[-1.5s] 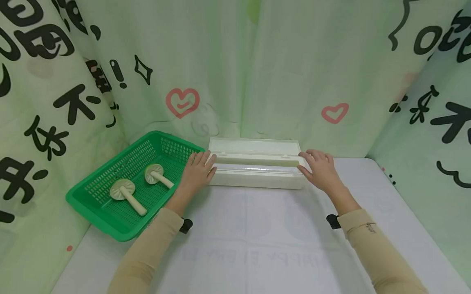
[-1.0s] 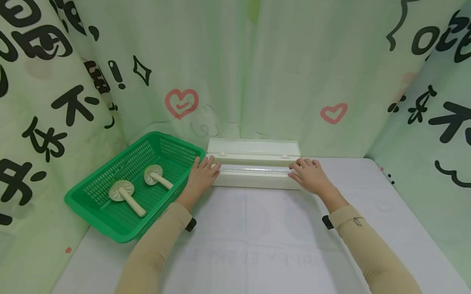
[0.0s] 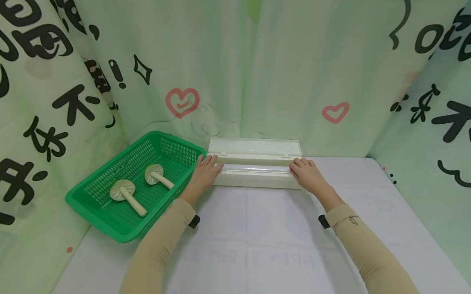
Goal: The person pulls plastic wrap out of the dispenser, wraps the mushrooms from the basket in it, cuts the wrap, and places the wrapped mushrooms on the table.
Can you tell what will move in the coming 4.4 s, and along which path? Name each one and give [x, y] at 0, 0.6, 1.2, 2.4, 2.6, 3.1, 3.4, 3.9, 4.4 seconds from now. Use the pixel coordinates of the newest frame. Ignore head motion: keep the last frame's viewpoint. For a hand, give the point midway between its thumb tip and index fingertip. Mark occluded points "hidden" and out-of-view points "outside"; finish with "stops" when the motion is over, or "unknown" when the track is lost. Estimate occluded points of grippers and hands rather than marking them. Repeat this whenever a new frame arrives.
clear plastic wrap sheet: [255, 169] [255, 169] [256, 169] [256, 165] [256, 164] [257, 160] [258, 158] [259, 154] [261, 151]
left hand: [226, 169] [225, 166] [225, 167] [222, 157] [222, 154] [221, 149] [222, 145] [222, 140] [222, 134]
right hand: [296, 170] [292, 171] [297, 169] [303, 153] [304, 151] [307, 145] [308, 141] [313, 135] [319, 127]

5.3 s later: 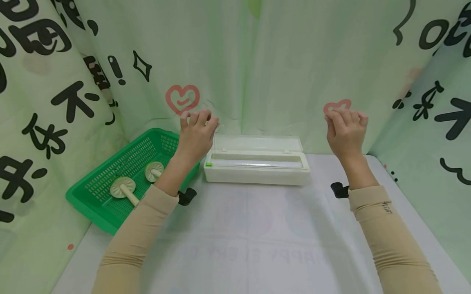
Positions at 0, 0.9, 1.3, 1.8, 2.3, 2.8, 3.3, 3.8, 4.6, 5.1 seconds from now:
clear plastic wrap sheet: [265, 145] [268, 150] [269, 173] [266, 204] [261, 211] [259, 212] stops
left hand: [223, 123] [222, 136] [219, 181] [224, 234] [222, 244] [221, 246] [213, 247] [173, 163] [173, 172] [171, 174]
right hand: [332, 115] [344, 129] [347, 176] [339, 226] [319, 248] [315, 251] stops

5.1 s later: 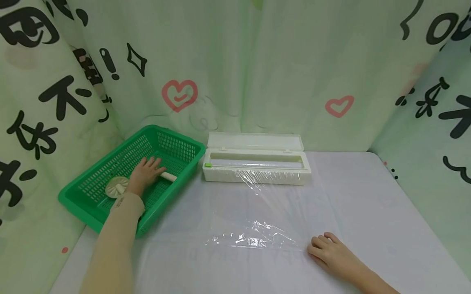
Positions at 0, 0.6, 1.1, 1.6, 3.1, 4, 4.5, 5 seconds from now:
green-capped toy mushroom: [160, 173] [184, 149] [252, 202] [258, 224] [257, 226] [256, 225] [255, 217] [255, 212]
clear plastic wrap sheet: [257, 212] [257, 212] [258, 213] [259, 211] [260, 211] [263, 208] [263, 203] [263, 198]
left hand: [168, 172] [188, 148] [255, 200] [261, 218] [248, 227] [228, 237] [227, 222] [231, 203]
right hand: [315, 252] [315, 252] [315, 252] [315, 252] [315, 251] [314, 244] [315, 225] [308, 210]

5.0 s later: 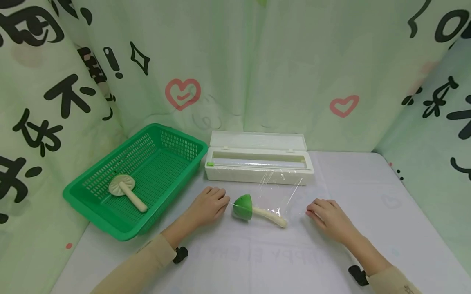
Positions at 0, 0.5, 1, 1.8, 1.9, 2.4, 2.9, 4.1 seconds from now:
green-capped toy mushroom: [257, 212] [257, 204] [256, 203] [258, 205] [259, 204] [259, 202] [260, 200] [262, 190]
clear plastic wrap sheet: [265, 198] [264, 195] [263, 194] [264, 192] [264, 192] [264, 191] [263, 189] [262, 181]
left hand: [232, 202] [234, 194] [237, 194] [239, 193] [239, 191] [251, 201] [252, 197] [256, 192]
right hand: [311, 211] [309, 205] [303, 205] [271, 208] [271, 207] [269, 208] [268, 205] [272, 190]

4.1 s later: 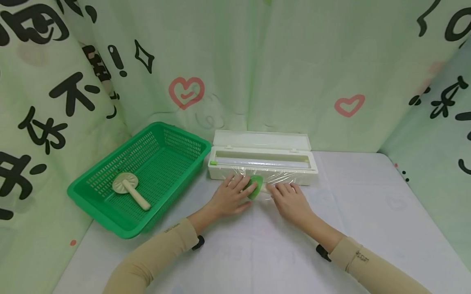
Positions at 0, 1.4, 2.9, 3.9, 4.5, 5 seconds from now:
green-capped toy mushroom: [265, 190] [267, 164] [273, 130] [279, 121] [280, 172] [270, 219]
clear plastic wrap sheet: [265, 181] [266, 165] [270, 144] [275, 138] [277, 172] [264, 196]
left hand: [259, 192] [260, 163] [264, 132] [267, 124] [268, 172] [261, 217]
right hand: [275, 190] [284, 165] [292, 129] [300, 119] [301, 172] [287, 220]

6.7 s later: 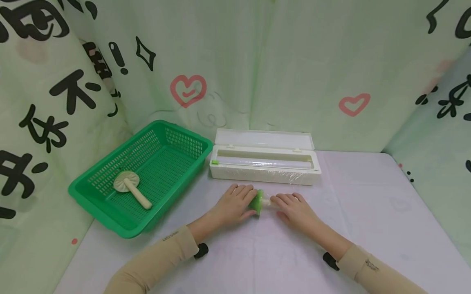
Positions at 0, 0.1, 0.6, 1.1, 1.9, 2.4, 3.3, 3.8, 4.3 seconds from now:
green-capped toy mushroom: [267, 203] [267, 202] [265, 194] stops
clear plastic wrap sheet: [266, 189] [266, 188] [265, 185] [265, 183] [265, 183] [265, 183] [254, 187] stops
left hand: [263, 201] [264, 202] [263, 192] [263, 189] [252, 186] [250, 187] [224, 167] stops
right hand: [280, 204] [280, 203] [278, 193] [275, 192] [273, 190] [273, 190] [248, 166] [226, 161] [224, 162]

